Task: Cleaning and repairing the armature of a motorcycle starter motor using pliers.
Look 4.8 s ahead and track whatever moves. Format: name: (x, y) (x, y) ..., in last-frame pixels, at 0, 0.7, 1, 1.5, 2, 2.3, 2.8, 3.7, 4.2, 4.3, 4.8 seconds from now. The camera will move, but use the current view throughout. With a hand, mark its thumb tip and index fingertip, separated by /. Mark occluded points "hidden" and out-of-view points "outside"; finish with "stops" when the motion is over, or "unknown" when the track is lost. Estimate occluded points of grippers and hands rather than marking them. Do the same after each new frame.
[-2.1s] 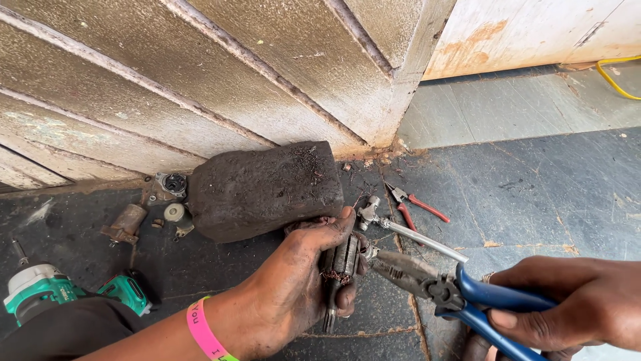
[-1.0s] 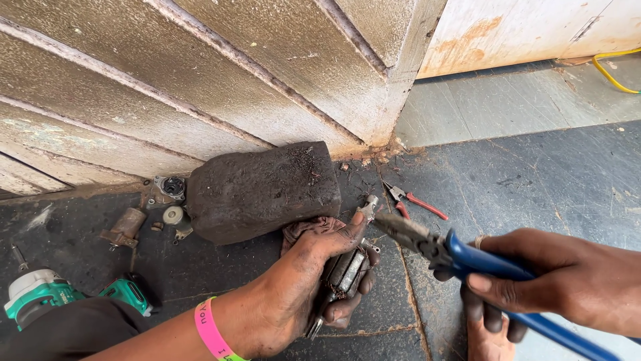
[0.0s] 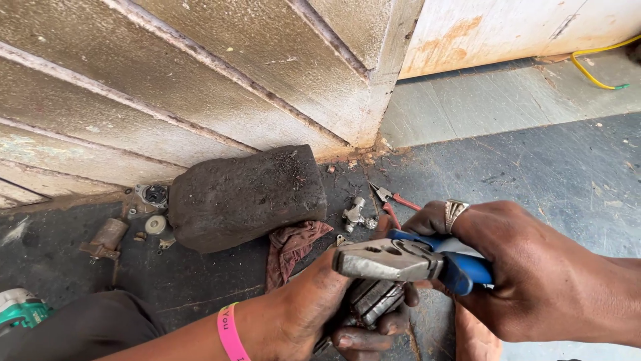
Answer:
blue-handled pliers: (431, 264) (459, 207) (441, 232) (429, 216) (434, 237) (436, 240) (428, 247) (433, 258) (432, 259) (432, 260) (429, 267)
starter motor armature: (375, 300) (332, 306) (329, 316) (342, 335) (357, 357) (363, 357) (331, 330) (338, 357) (344, 352) (342, 328) (353, 262)
left hand: (372, 218)/(416, 286) (338, 221)/(352, 326) (327, 220)/(340, 338) (350, 261)/(383, 355) (346, 266)/outside (353, 265)/outside (329, 227)/(363, 342) (338, 324)/(358, 272) (341, 311)/(365, 278) (331, 249)/(374, 301) (356, 259)/(381, 239)
right hand: (442, 283)/(406, 241) (436, 244)/(451, 233) (428, 262)/(449, 257) (417, 237)/(440, 241) (420, 254)/(442, 261) (425, 261)/(446, 266) (415, 269)/(438, 277) (418, 274)/(442, 285) (421, 279)/(442, 287) (422, 283)/(440, 286) (424, 289)/(435, 282)

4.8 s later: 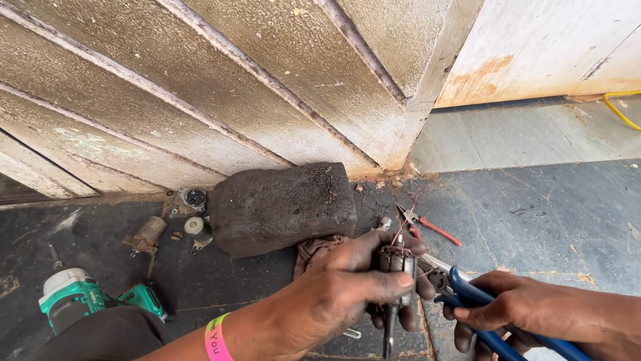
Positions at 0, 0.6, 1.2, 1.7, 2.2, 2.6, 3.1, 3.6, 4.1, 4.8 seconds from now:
blue-handled pliers: (459, 290) (499, 209) (521, 225) (485, 238) (479, 260) (484, 240) (494, 198) (498, 190) (496, 171) (469, 177)
starter motor armature: (397, 276) (423, 302) (419, 304) (421, 300) (398, 272) (400, 283) (405, 279) (399, 264) (396, 257) (377, 269)
left hand: (402, 272)/(422, 257) (416, 286)/(462, 278) (409, 263)/(434, 302) (420, 267)/(450, 289) (420, 280)/(426, 282) (426, 302)/(416, 269) (437, 317)/(413, 262) (439, 302)/(412, 259) (426, 277)/(410, 267) (400, 256)/(384, 263)
right hand: (454, 311)/(464, 306) (487, 231)/(485, 237) (493, 289)/(489, 249) (465, 281)/(465, 245) (464, 299)/(452, 258) (460, 289)/(465, 255) (460, 253)/(484, 242) (455, 255)/(472, 234) (457, 234)/(479, 208) (455, 211)/(469, 197)

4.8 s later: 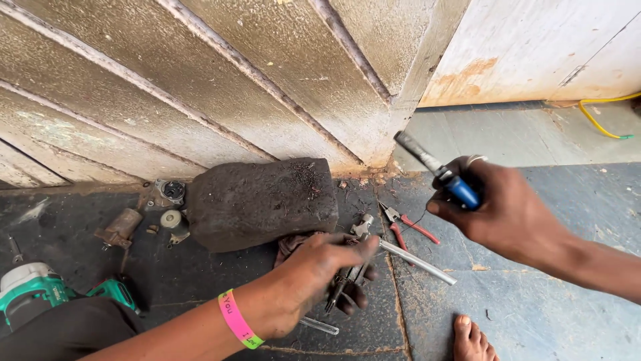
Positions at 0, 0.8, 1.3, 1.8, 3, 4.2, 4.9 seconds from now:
blue-handled pliers: (444, 176) (435, 167) (439, 223) (468, 245) (451, 272) (434, 270) (438, 267)
starter motor armature: (352, 267) (355, 262) (330, 240) (344, 228) (340, 225) (327, 235) (318, 227)
left hand: (374, 254)/(359, 260) (349, 226)/(369, 247) (328, 203)/(356, 228) (349, 252)/(367, 209) (356, 252)/(356, 189) (342, 253)/(330, 212) (358, 244)/(332, 242)
right hand: (429, 210)/(443, 196) (412, 172)/(413, 183) (447, 242)/(417, 243) (476, 274)/(458, 268) (456, 298)/(452, 300) (435, 289)/(436, 295) (445, 291)/(435, 288)

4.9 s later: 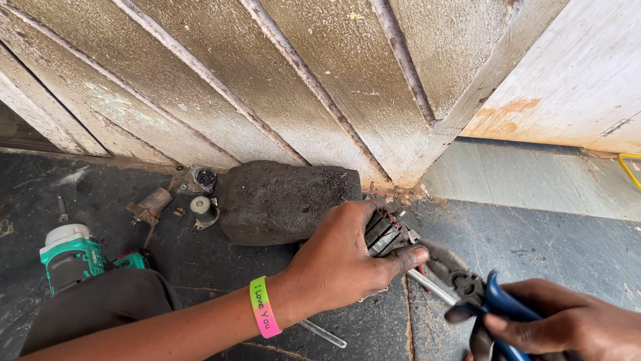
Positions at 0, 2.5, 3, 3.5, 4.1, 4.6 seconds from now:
blue-handled pliers: (485, 297) hidden hidden outside (461, 261) (476, 306)
starter motor armature: (382, 236) hidden (397, 245) (341, 166) (389, 223) (392, 249)
left hand: (424, 260)/(393, 253) outside (415, 270)/(421, 241) (337, 144)/(362, 155) (380, 168)/(421, 216) (351, 171)/(421, 247)
right hand: (492, 323)/(476, 318) outside unknown

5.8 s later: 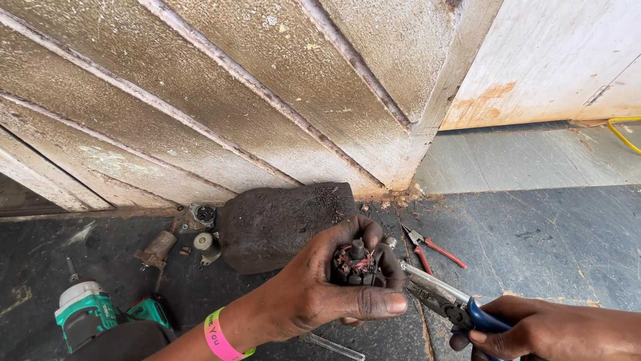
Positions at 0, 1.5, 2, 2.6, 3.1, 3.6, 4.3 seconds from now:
blue-handled pliers: (467, 317) hidden hidden hidden (469, 329) (482, 276) (423, 213)
starter motor armature: (356, 266) (369, 318) (373, 338) (388, 333) (396, 331) (395, 290) (367, 248)
left hand: (392, 298)/(371, 259) (380, 250)/(409, 302) (385, 269)/(389, 331) outside (417, 269)/(403, 323) (391, 237)/(424, 290) (356, 234)/(396, 245)

